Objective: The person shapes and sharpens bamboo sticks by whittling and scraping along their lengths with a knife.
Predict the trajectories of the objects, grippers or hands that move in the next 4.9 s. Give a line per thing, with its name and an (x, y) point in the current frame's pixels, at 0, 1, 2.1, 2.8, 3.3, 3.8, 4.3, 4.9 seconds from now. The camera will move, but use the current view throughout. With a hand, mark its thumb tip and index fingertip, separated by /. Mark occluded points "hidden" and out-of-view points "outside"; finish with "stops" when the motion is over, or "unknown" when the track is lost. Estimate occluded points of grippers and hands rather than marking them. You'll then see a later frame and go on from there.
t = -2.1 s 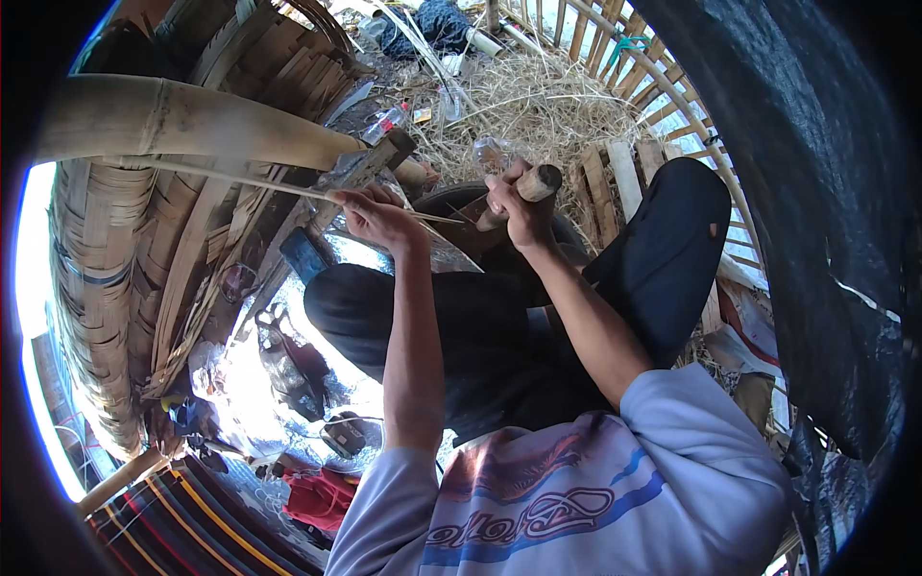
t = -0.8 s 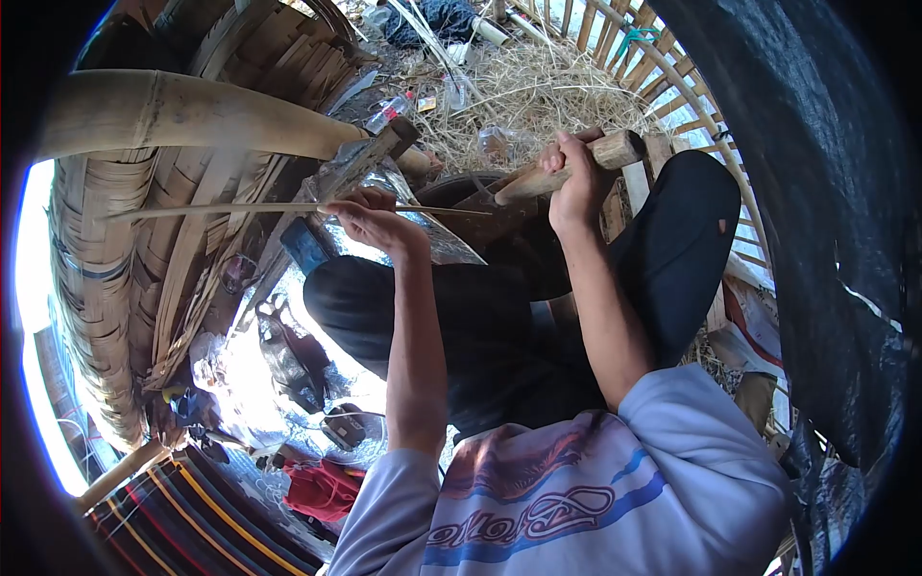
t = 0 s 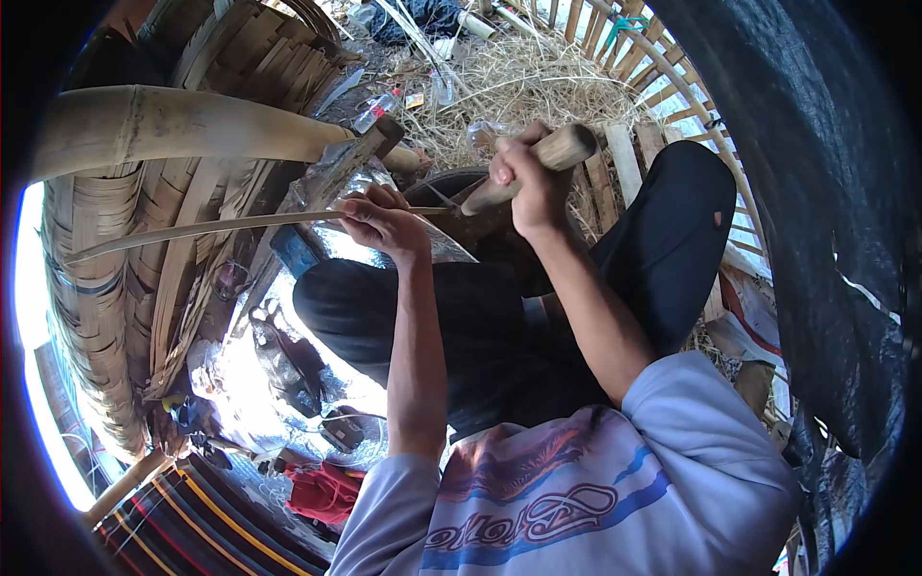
thin bamboo stick: (295, 217) (292, 223) (296, 201) (298, 211) (300, 205) (298, 204) (299, 226) (279, 272)
knife with wooden handle: (507, 181) (510, 189) (497, 189) (503, 192) (497, 182) (512, 173) (521, 181) (533, 195)
left hand: (343, 201)/(370, 209) (348, 202)/(374, 212) (360, 187)/(386, 195) (339, 195)/(363, 203) (349, 191)/(374, 201) (341, 189)/(366, 198) (321, 210)/(348, 217) (268, 274)/(291, 240)
right hand: (500, 142)/(519, 153) (500, 154)/(521, 163) (468, 173)/(485, 187) (482, 166)/(498, 182) (467, 169)/(482, 179) (485, 162)/(498, 169) (501, 163)/(507, 172) (526, 170)/(526, 176)

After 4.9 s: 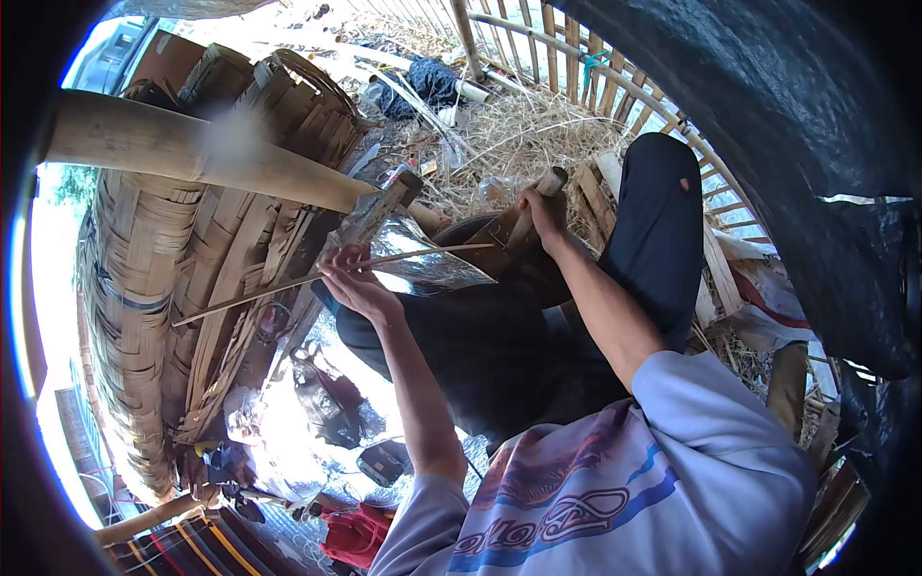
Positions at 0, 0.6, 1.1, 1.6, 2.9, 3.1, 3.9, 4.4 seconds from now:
thin bamboo stick: (329, 274) (321, 280) (330, 237) (355, 271) (341, 249) (342, 243) (340, 237) (329, 254)
knife with wooden handle: (533, 212) (529, 209) (528, 187) (519, 198) (494, 193) (491, 207) (510, 206) (518, 206)
left hand: (320, 271)/(338, 250) (224, 309)/(248, 290) (236, 264)/(284, 264) (266, 322)/(313, 305) (247, 291)/(299, 281) (246, 283)/(298, 275) (246, 276)/(295, 270) (231, 281)/(280, 281)
right hand: (524, 191)/(525, 196) (515, 185)/(518, 195) (518, 156)/(530, 166) (499, 177)/(512, 186) (475, 176)/(483, 185) (476, 188)/(486, 199) (489, 195)/(499, 201) (499, 188)/(508, 195)

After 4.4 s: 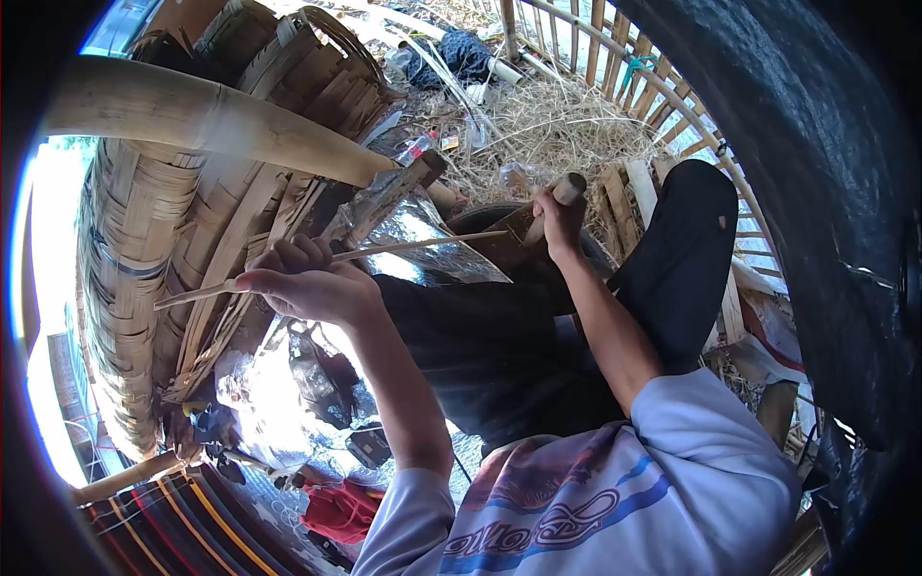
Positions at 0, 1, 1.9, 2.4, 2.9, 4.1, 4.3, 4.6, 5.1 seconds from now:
thin bamboo stick: (346, 256) (358, 251) (365, 244) (367, 250) (304, 239) (343, 231) (360, 237) (369, 239) (357, 249)
knife with wooden handle: (549, 212) (538, 225) (547, 210) (545, 211) (541, 220) (556, 226) stops
left hand: (232, 283)/(287, 281) (252, 267)/(304, 262) (259, 256)/(311, 257) (258, 262)/(313, 265) (292, 247)/(334, 242) (414, 226)/(418, 218) (398, 229)/(402, 222) (394, 231)/(394, 225) (402, 225)/(401, 221)
right hand: (532, 189)/(540, 198) (527, 199)/(541, 208) (527, 191)/(537, 201) (522, 198)/(535, 209) (523, 205)/(532, 212) (547, 215)/(548, 215) (549, 212)/(549, 212) (538, 210)/(541, 204) (542, 207)/(543, 195)

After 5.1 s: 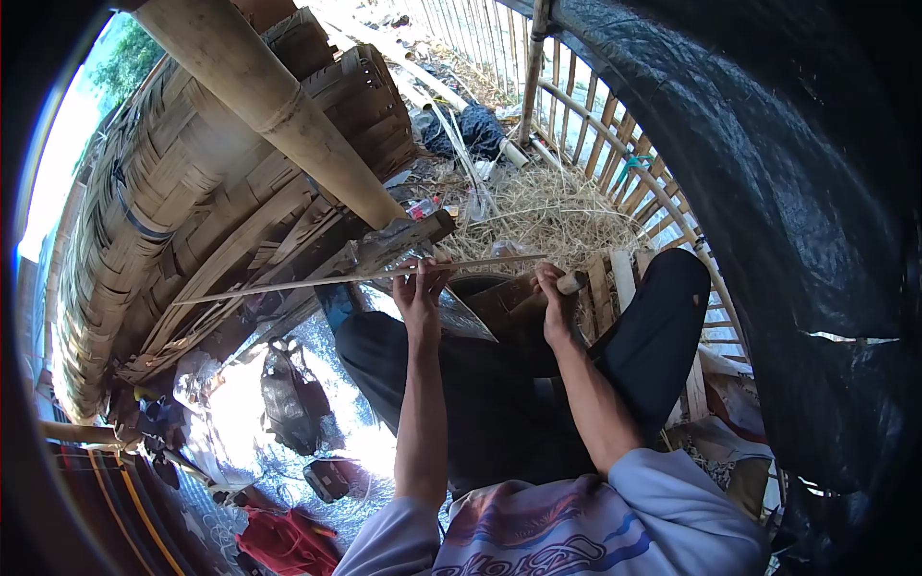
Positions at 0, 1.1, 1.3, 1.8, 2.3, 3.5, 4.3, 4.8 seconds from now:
thin bamboo stick: (375, 276) (423, 276) (442, 281) (448, 286) (448, 272) (448, 272) (459, 277) (443, 269)
left hand: (420, 265)/(420, 262) (443, 271)/(444, 270) (463, 276)/(464, 274) (477, 280)/(479, 278) (437, 267)/(445, 267) (444, 270)/(453, 267) (460, 274)/(464, 271) (414, 270)/(416, 263)
right hand: (541, 274)/(542, 265) (565, 258)/(567, 259) (560, 261)/(561, 260) (539, 266)/(542, 272) (554, 256)/(558, 269) (575, 249)/(571, 253) (557, 256)/(559, 257) (575, 251)/(571, 257)

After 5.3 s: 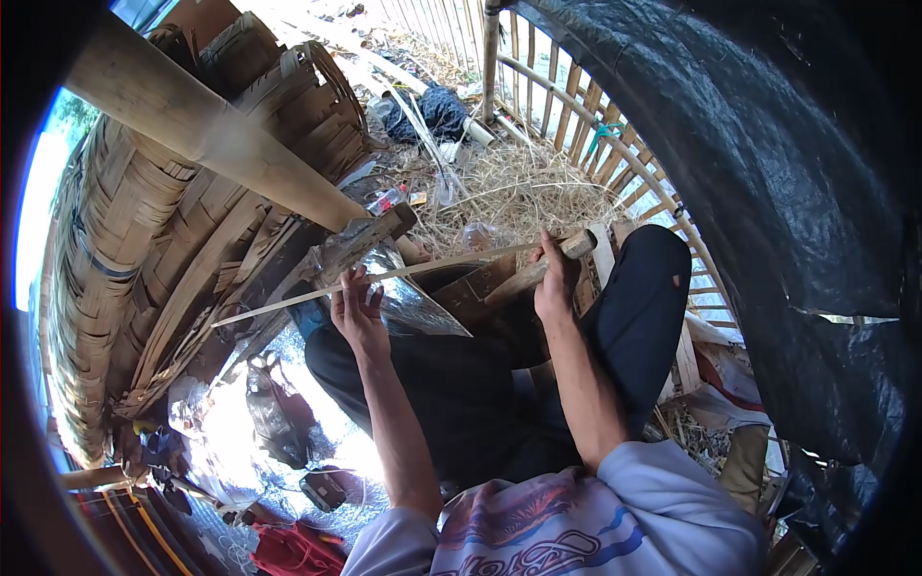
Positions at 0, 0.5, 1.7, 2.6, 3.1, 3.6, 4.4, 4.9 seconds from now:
thin bamboo stick: (396, 272) (328, 310) (345, 334) (341, 328) stops
knife with wooden handle: (532, 274) (526, 284) (524, 275) (497, 307) (491, 307) (495, 301) (502, 293) (503, 290)
left hand: (342, 283)/(345, 271) (261, 336)/(277, 323) (235, 372)/(279, 355) (236, 370)/(282, 356) (236, 365)/(281, 348) stops
right hand: (545, 235)/(544, 240) (534, 235)/(529, 243) (520, 244)/(528, 254) (483, 282)/(500, 296) (482, 289)/(498, 298) (487, 279)/(501, 292) stops

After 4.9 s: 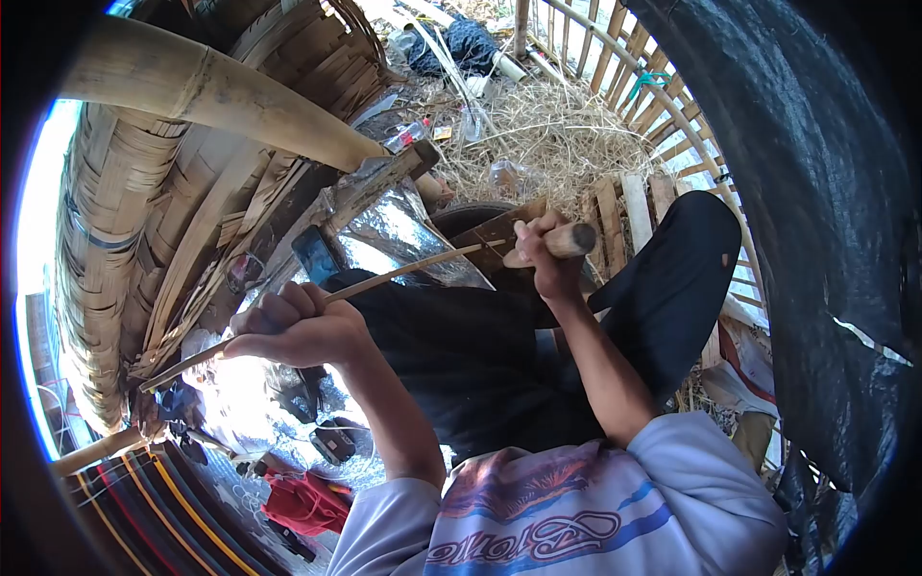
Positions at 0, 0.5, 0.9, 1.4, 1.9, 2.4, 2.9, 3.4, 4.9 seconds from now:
knife with wooden handle: (534, 252) (542, 245) (527, 246) (533, 244) (531, 247) (526, 249) (529, 246) (533, 246) (543, 280)
left hand: (220, 351)/(270, 330) (218, 352)/(264, 329) (219, 355)/(267, 334) (221, 359)/(267, 335) (219, 361)/(267, 338) (222, 367)/(266, 347) (222, 367)/(269, 347) (224, 371)/(269, 349) (262, 357)/(309, 327)
right hand: (516, 232)/(529, 251) (525, 220)/(536, 238) (506, 233)/(522, 248) (511, 224)/(523, 241) (504, 228)/(519, 244) (506, 230)/(521, 246) (509, 230)/(525, 248) (512, 229)/(526, 243) (543, 252)/(559, 269)

